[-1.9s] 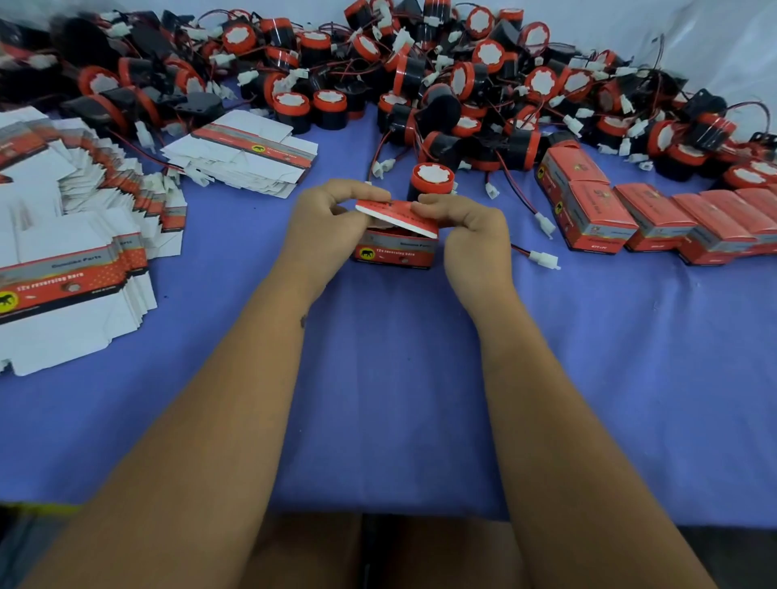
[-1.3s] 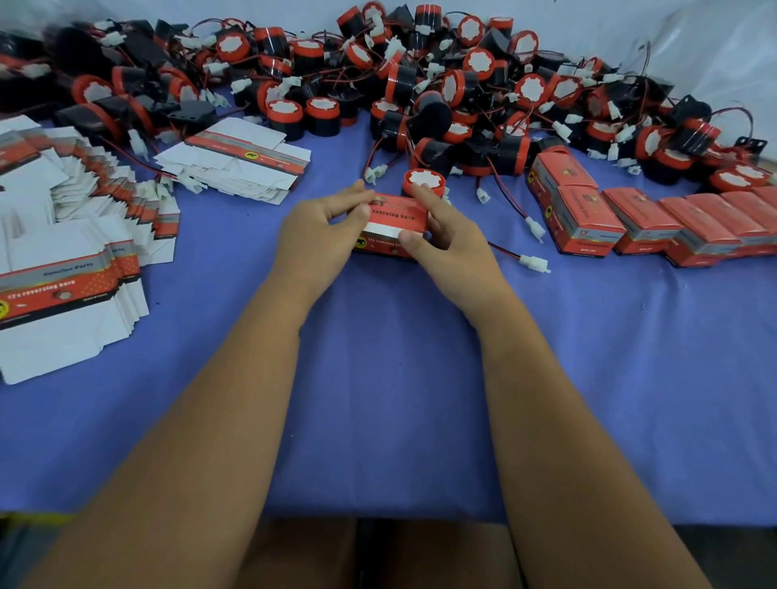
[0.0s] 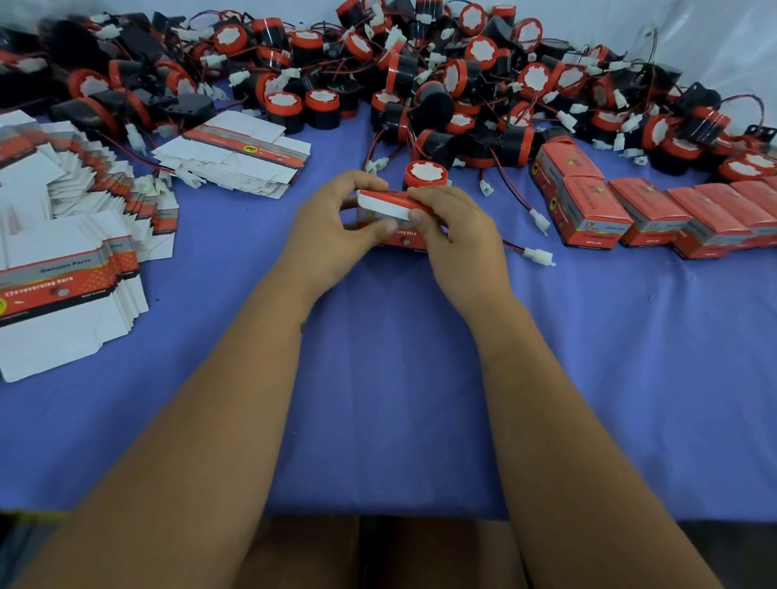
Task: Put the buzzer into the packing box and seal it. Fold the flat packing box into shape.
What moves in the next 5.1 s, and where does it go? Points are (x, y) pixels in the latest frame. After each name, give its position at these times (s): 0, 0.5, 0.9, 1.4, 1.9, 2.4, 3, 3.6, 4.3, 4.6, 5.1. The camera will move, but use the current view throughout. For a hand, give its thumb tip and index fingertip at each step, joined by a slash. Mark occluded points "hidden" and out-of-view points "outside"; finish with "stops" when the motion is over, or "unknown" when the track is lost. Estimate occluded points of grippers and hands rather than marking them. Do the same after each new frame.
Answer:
red packing box: (395, 220) (393, 223) (394, 224) (396, 220) (398, 217) (397, 215) (400, 223) (597, 204) (563, 170) (560, 177) (560, 177)
red and white packing box: (245, 146) (245, 146) (245, 146) (245, 146) (245, 146) (245, 146) (245, 146) (245, 146) (245, 146) (288, 175) (318, 220)
left hand: (389, 220)/(385, 185) (396, 238)/(389, 186) (389, 234)/(382, 186) (372, 209)/(378, 189) (381, 221)/(378, 205) (383, 224)/(385, 205) (358, 193)/(374, 179) (503, 245)/(518, 226) (333, 198)/(338, 169) (327, 192)/(320, 189) (270, 193)/(277, 167)
right hand: (418, 211)/(409, 192) (420, 213)/(407, 199) (420, 206)/(409, 191) (428, 210)/(422, 192) (443, 214)/(428, 198) (436, 235)/(430, 227) (396, 246)/(403, 205) (583, 206)/(621, 204) (553, 192)/(608, 176) (404, 197)/(412, 160) (356, 247)/(358, 221)

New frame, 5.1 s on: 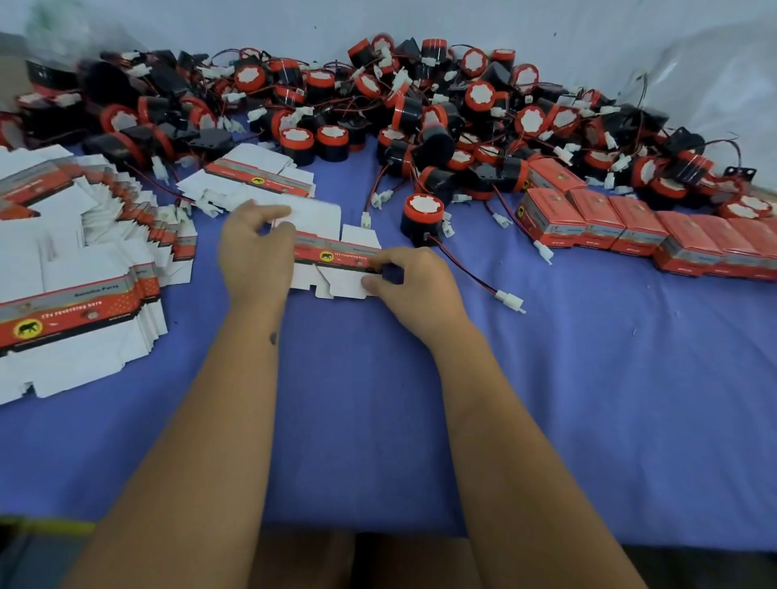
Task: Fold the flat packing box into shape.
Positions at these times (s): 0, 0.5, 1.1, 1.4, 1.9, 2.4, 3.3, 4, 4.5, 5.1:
red and white packing box: (325, 250) (332, 232) (364, 219) (385, 206) (363, 241) (386, 238) (381, 216) (390, 235) (393, 237) (388, 253)
left hand: (283, 226)/(290, 202) (287, 223)/(274, 182) (363, 234)/(351, 191) (359, 228)/(376, 195) (335, 216)/(329, 170) (356, 264)/(385, 200) (366, 197)/(345, 168) (368, 227)/(380, 183) (359, 223)/(375, 187) (365, 234)/(386, 221)
right hand: (360, 278)/(362, 253) (370, 286)/(372, 239) (380, 245)/(388, 236) (397, 251)/(417, 183) (381, 289)/(386, 202) (402, 241)/(397, 209) (385, 221)/(392, 193) (395, 236)/(402, 213) (435, 205)/(398, 197) (400, 236)/(398, 226)

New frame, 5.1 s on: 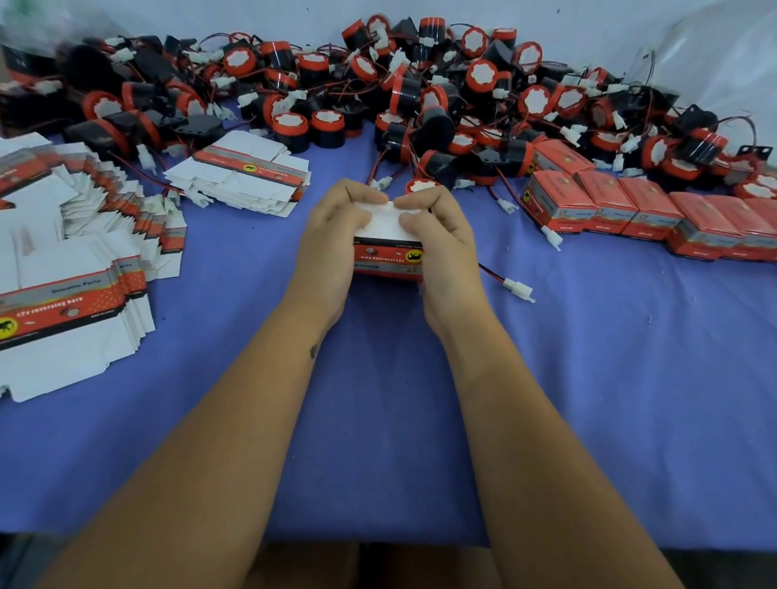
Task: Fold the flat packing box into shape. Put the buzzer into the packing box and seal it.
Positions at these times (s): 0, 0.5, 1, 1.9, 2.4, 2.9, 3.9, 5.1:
red and white packing box: (388, 239) (384, 225) (356, 211) (351, 194) (374, 211) (380, 212) (381, 221) (394, 249)
red and black buzzer: (421, 187) (421, 187) (408, 213) (387, 253) (435, 190) (384, 219) (370, 231) (377, 246)
left hand: (364, 219)/(386, 205) (345, 179)/(355, 156) (364, 202)/(294, 173) (372, 222)/(335, 183) (399, 244)/(357, 198) (390, 254)/(374, 204) (388, 245)/(375, 204) (387, 229)/(380, 211)
right hand: (401, 221)/(399, 209) (406, 205)/(390, 207) (399, 237)/(394, 204) (391, 238)/(419, 219) (429, 223)/(443, 158) (393, 253)/(384, 194) (403, 224)/(396, 235) (415, 214)/(391, 212)

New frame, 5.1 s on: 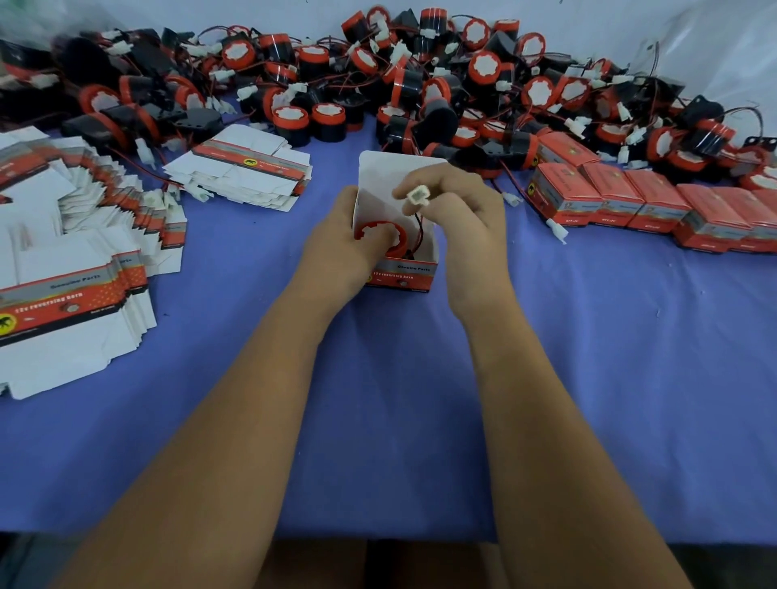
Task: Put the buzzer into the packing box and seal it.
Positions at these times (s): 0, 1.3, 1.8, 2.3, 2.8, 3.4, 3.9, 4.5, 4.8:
red and white packing box: (398, 243) (388, 232) (390, 237) (394, 236) (397, 238) (393, 231) (392, 227) (398, 226) (504, 273)
left hand: (391, 222)/(384, 205) (372, 190)/(374, 197) (368, 217)/(380, 186) (367, 220)/(372, 195) (387, 225)/(387, 195) (380, 220)/(380, 200) (373, 242)/(382, 219) (349, 204)/(365, 184) (374, 251)/(391, 245)
right hand: (420, 205)/(396, 204) (417, 212)/(410, 201) (412, 217)/(416, 193) (410, 228)/(411, 202) (403, 227)/(410, 203) (414, 222)/(416, 214) (410, 234)/(415, 241) (466, 227)/(473, 179) (331, 248)/(331, 241)

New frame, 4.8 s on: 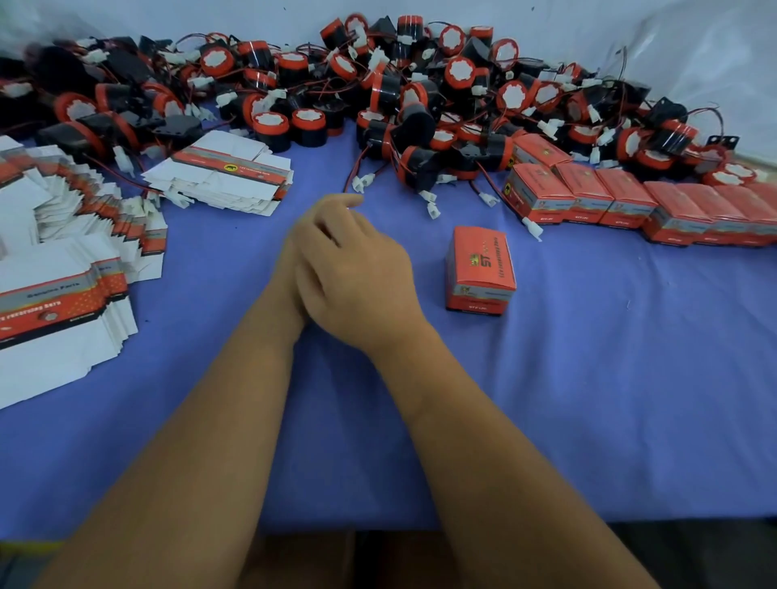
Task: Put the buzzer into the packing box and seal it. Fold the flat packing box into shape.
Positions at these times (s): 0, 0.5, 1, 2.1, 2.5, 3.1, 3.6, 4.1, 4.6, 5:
red and white packing box: (481, 270) (633, 284) (650, 298) (617, 231) (648, 249) stops
red and white packing box: (228, 168) (228, 168) (228, 163) (497, 258) (433, 229) (391, 217) (383, 203) (369, 197) (398, 190) (410, 195)
left hand: (355, 252)/(371, 245) (304, 231)/(311, 220) (294, 231)/(267, 183) (523, 303)/(550, 291) (428, 262)/(403, 229) (386, 237)/(366, 204) (376, 200)/(361, 158) (320, 169)/(337, 176) (384, 169)/(373, 155) (394, 192)/(385, 157)
right hand: (312, 250)/(312, 243) (481, 253)/(506, 245) (399, 248)/(399, 235) (591, 269)/(588, 254) (490, 247)/(479, 257) (424, 224)/(427, 232) (386, 208)/(394, 200) (380, 232)/(398, 176) (416, 179)/(410, 174) (420, 194)/(424, 164)

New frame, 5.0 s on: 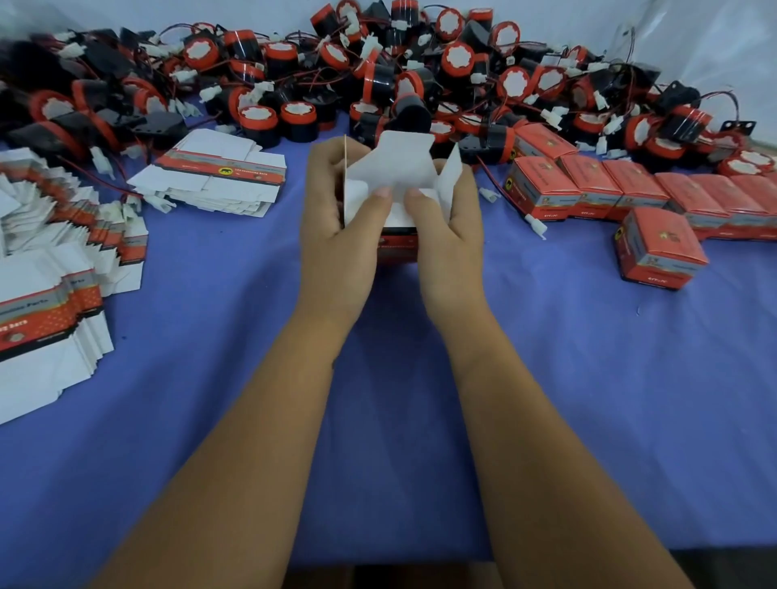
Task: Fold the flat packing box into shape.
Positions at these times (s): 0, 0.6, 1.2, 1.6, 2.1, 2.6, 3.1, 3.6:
red and white packing box: (398, 200) (395, 209) (390, 222) (387, 231) (378, 214) (359, 191) (315, 180) (305, 180)
red and black buzzer: (415, 160) (415, 160) (415, 160) (415, 160) (415, 160) (415, 160) (415, 160) (417, 181)
left hand: (384, 195)/(372, 157) (362, 206)/(380, 163) (353, 198)/(377, 177) (363, 217)/(387, 189) (354, 193)/(362, 164) (371, 201)/(319, 179) (337, 192)/(275, 181) (327, 188)/(268, 184)
right hand: (413, 195)/(416, 163) (408, 206)/(404, 183) (413, 198)/(401, 184) (403, 221)/(401, 187) (404, 190)/(383, 186) (402, 234)/(403, 182) (461, 149)/(477, 129) (396, 193)/(406, 159)

